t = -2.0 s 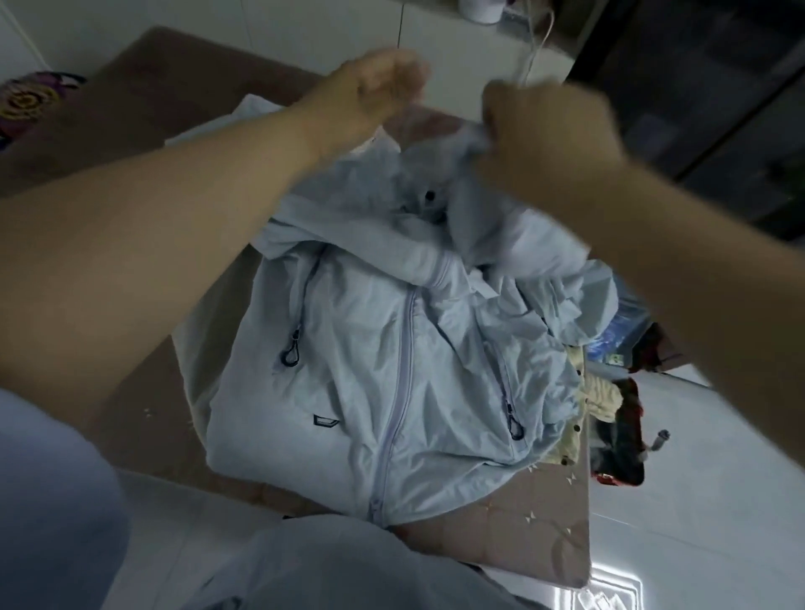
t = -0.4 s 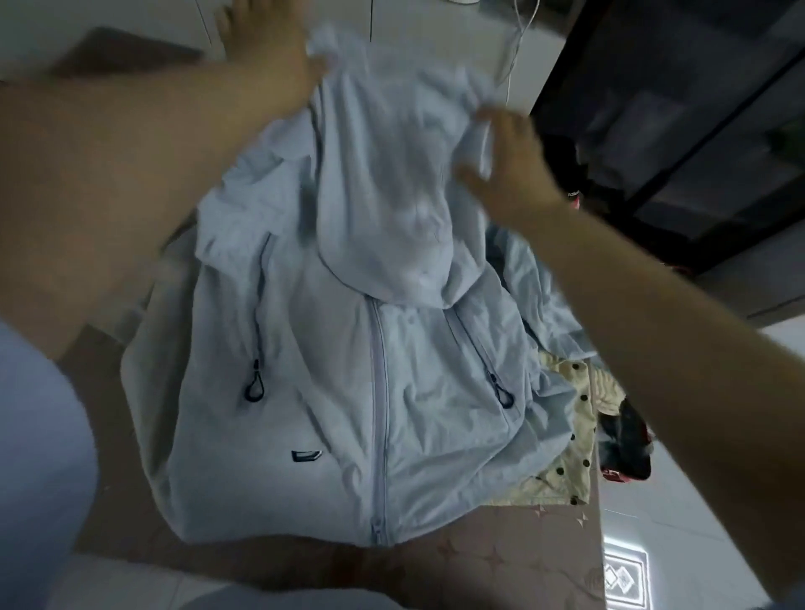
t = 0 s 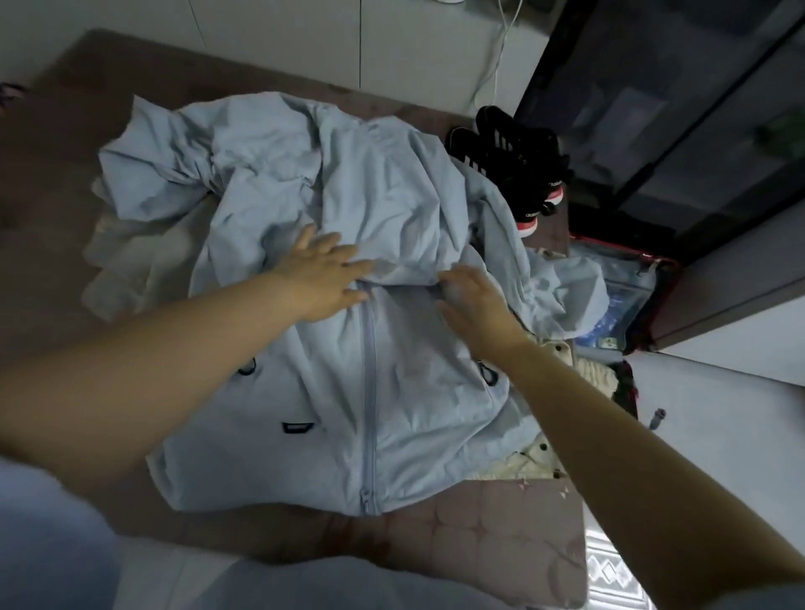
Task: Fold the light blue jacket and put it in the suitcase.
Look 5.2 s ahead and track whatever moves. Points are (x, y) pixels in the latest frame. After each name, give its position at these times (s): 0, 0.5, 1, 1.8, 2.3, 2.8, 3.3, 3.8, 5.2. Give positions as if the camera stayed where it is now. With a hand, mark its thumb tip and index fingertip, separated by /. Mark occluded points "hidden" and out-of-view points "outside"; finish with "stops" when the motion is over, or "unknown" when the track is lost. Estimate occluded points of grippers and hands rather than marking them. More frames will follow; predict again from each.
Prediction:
light blue jacket: (358, 308) (368, 314) (389, 318) (354, 322) (360, 315) (363, 318) (358, 307) (353, 309) (338, 299)
left hand: (366, 288)/(370, 255) (408, 291)/(414, 255) (462, 34)/(464, 22) (279, 321)/(266, 284) (301, 237)/(289, 229) (310, 262)/(304, 250) (207, 245)/(219, 224) (230, 226)/(200, 219) (127, 212)/(112, 207)
right hand: (455, 300)/(455, 276) (576, 322)/(585, 325) (540, 156)/(514, 151) (467, 261)/(461, 228) (570, 184)/(563, 172) (537, 225)/(530, 213) (488, 279)/(477, 270) (465, 178)/(475, 180) (251, 268)/(253, 216)

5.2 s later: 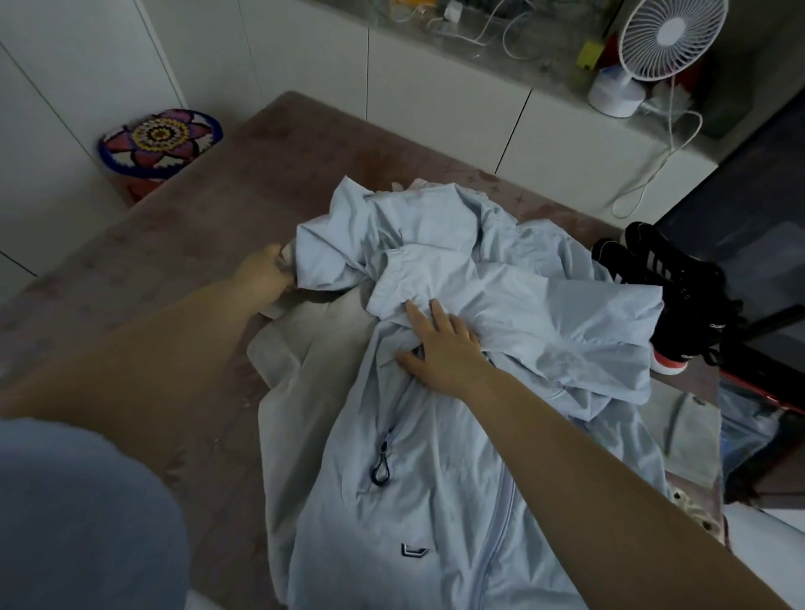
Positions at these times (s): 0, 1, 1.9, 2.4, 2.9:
light blue jacket: (472, 402) (449, 374) (461, 382) (470, 392) (479, 425)
left hand: (299, 271)/(287, 262) (187, 36)/(214, 25) (247, 317)/(244, 252) unknown
right hand: (397, 351)/(408, 299) (394, 314)/(416, 251) (305, 328)/(313, 312) (302, 323)/(299, 286) (606, 231)/(559, 224)

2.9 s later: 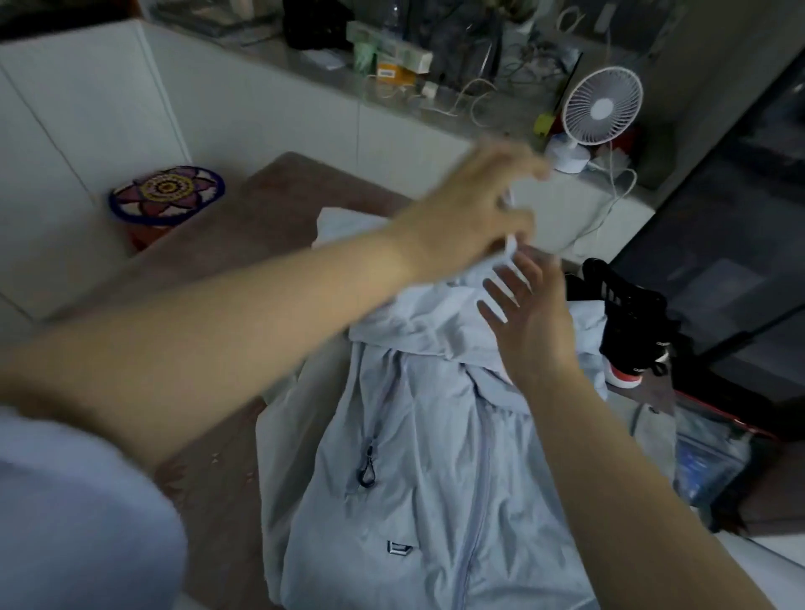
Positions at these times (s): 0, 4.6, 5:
light blue jacket: (447, 409) (457, 420) (470, 421)
left hand: (516, 211)/(532, 177) (405, 237)/(374, 230) unknown
right hand: (539, 255)/(507, 253) (596, 315)/(598, 318) (662, 391)/(654, 369)

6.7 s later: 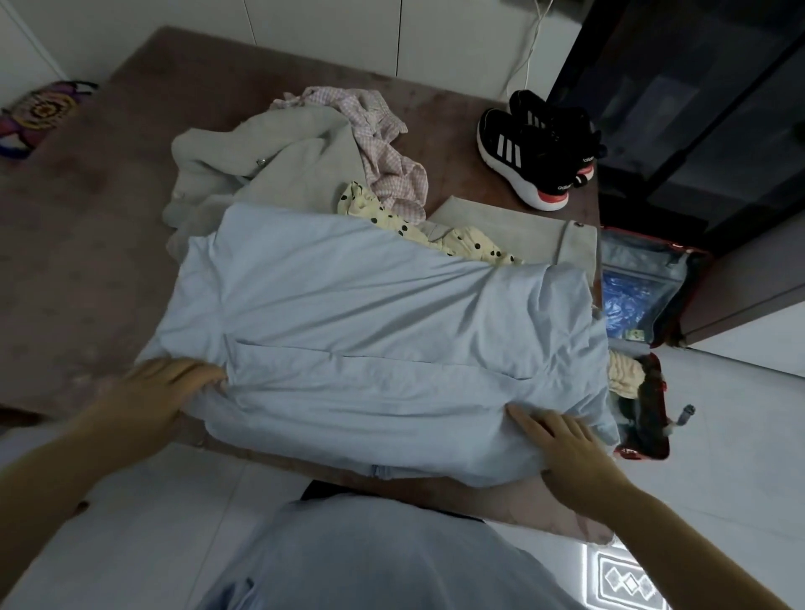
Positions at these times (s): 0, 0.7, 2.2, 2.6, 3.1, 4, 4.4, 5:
light blue jacket: (384, 352) (376, 352) (386, 314) (385, 307) (382, 315) (329, 281) (253, 306) (265, 310)
left hand: (184, 414)/(220, 385) (275, 228)/(266, 224) (573, 357)/(557, 328) (560, 348)/(556, 301) (576, 346)/(555, 311) (310, 229)/(298, 180) (199, 264)/(187, 233) (210, 262)/(211, 208)
right hand: (543, 481)/(507, 404) (544, 292)/(553, 289) (570, 413)/(595, 390) (506, 451)/(495, 395) (522, 394)/(543, 401) (270, 406)/(212, 329) (224, 461)/(232, 371) (285, 418)/(299, 381)

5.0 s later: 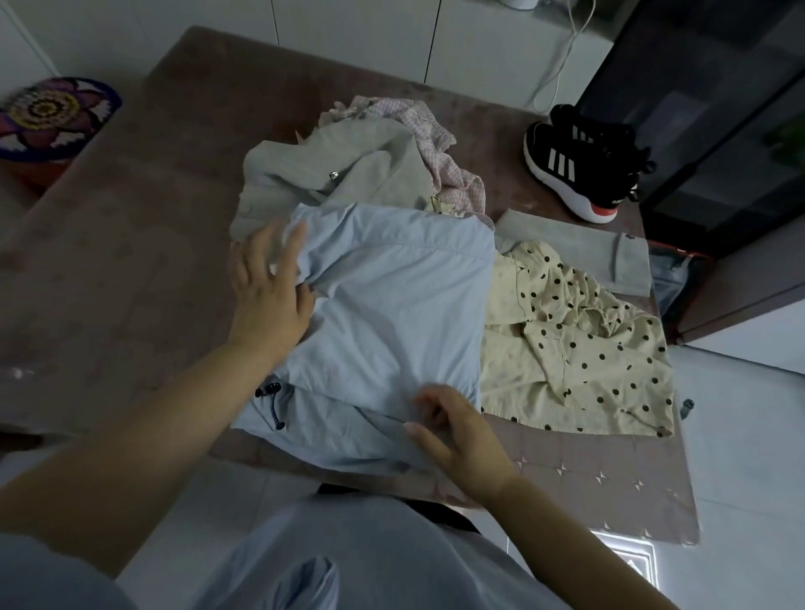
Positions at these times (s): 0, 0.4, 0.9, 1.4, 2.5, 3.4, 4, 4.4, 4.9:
light blue jacket: (375, 333) (374, 347) (381, 348) (506, 336) (569, 359) (562, 410) (555, 417) (552, 420) (548, 425)
left hand: (311, 284)/(319, 229) (384, 294)/(396, 250) (365, 290)/(362, 239) (479, 282)/(468, 217) (583, 403)/(602, 358) (515, 347)/(488, 363) (543, 422)/(527, 371) (551, 415)/(511, 345) (522, 401)/(476, 382)
right hand: (406, 442)/(409, 403) (461, 434)/(463, 451) (448, 298)/(478, 291) (631, 284)/(616, 281) (643, 283)/(629, 294) (655, 474)/(642, 465) (623, 458)/(640, 404) (647, 444)/(663, 411) (643, 463)/(617, 453)

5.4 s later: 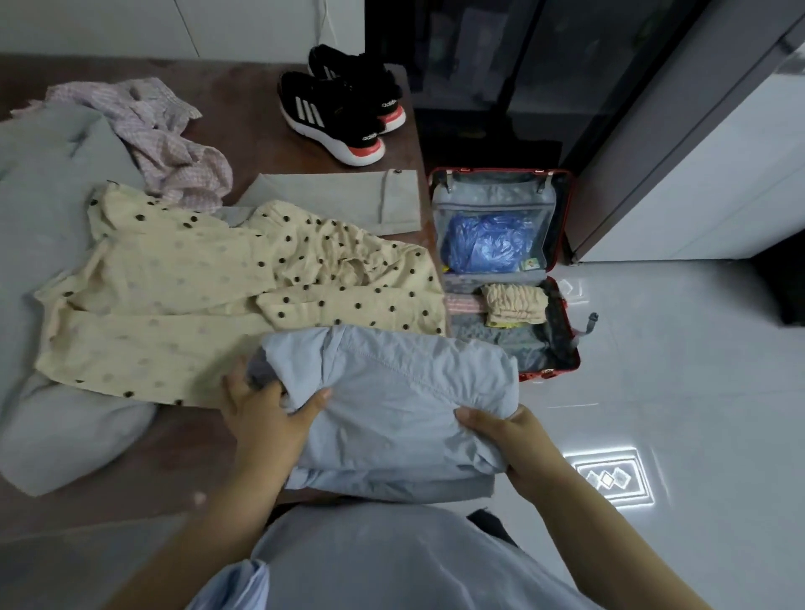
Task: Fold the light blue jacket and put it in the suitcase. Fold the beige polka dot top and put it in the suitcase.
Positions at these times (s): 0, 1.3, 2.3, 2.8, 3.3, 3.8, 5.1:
light blue jacket: (390, 409) (494, 295) (481, 301) stops
beige polka dot top: (239, 296) (239, 296) (239, 296) (239, 296) (239, 296) (276, 313) (290, 312)
left hand: (342, 387)/(303, 380) (463, 289)/(442, 291) (475, 305)/(465, 292) (520, 260)/(491, 245) (379, 340)/(351, 299) (315, 282)/(308, 241) (208, 242)/(187, 205)
right hand: (463, 416)/(474, 429) (511, 298)/(521, 307) (500, 314)/(497, 294) (535, 257)/(523, 225) (395, 332)/(385, 284) (384, 264)/(360, 247) (436, 196)/(428, 208)

